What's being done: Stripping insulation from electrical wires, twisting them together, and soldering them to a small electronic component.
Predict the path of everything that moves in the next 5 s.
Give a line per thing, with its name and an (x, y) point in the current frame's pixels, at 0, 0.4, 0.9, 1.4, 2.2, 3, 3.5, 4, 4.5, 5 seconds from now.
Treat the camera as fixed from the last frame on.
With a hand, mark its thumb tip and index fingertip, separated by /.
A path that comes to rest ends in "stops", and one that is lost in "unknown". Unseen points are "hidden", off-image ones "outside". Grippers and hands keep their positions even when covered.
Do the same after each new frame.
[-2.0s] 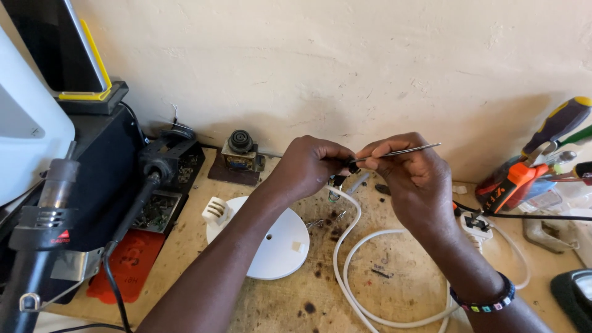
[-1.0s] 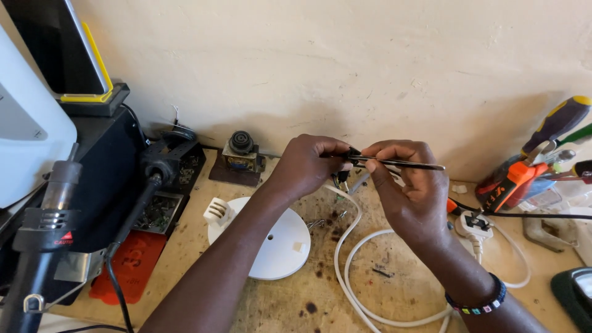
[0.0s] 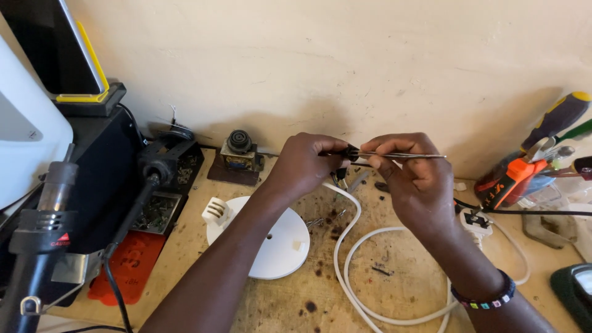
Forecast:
metal tweezers: (400, 155) (392, 160) (388, 172) (408, 161) (391, 174) (391, 178) (389, 178) (384, 180) (382, 183) (380, 186)
small black electrical connector: (350, 154) (348, 152) (346, 159) (351, 148) (350, 147) (345, 144) stops
left hand: (343, 161)/(353, 149) (343, 160)/(352, 147) (343, 165)/(355, 153) (346, 158)/(353, 142) (346, 153)/(350, 138) (340, 148)/(342, 134) (339, 147)/(342, 133) (339, 150)/(341, 135) (337, 149)/(340, 133) (343, 149)/(343, 134)
right hand: (373, 158)/(382, 154) (368, 160)/(374, 158) (369, 165)/(368, 173) (379, 157)/(392, 155) (368, 165)/(374, 163) (366, 167)/(374, 166) (367, 167)/(374, 165) (363, 166)/(365, 164) (361, 167)/(357, 167) (360, 166)/(352, 170)

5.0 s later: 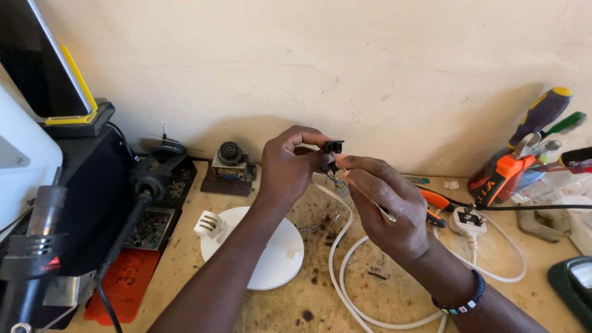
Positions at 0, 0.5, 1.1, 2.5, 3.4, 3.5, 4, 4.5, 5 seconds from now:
metal tweezers: (365, 191) (365, 189) (380, 190) (379, 193) (370, 204) (371, 205) (375, 209) (368, 207) (367, 209)
right hand: (345, 172)/(337, 176) (347, 175)/(339, 173) (353, 176)/(356, 175) (352, 171)/(349, 172) (348, 174)/(348, 181) (348, 175)/(348, 181) (355, 185)/(354, 184) stops

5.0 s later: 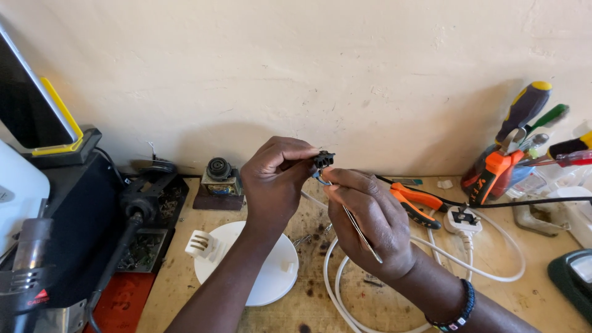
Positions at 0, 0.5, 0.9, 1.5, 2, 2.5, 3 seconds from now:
metal tweezers: (351, 217) (353, 223) (370, 211) (363, 220) (351, 210) (353, 207) (354, 205)
left hand: (314, 157)/(316, 152) (313, 159)/(318, 153) (307, 154)/(312, 146) (315, 154)/(311, 145) (328, 158)/(322, 151) (322, 157)/(324, 153) (316, 161)/(321, 154)
right hand: (334, 196)/(332, 190) (333, 197)/(334, 196) (339, 191)/(341, 189) (340, 178)/(333, 172) (334, 169)/(332, 176) (345, 164)/(336, 170) (345, 169)/(336, 175)

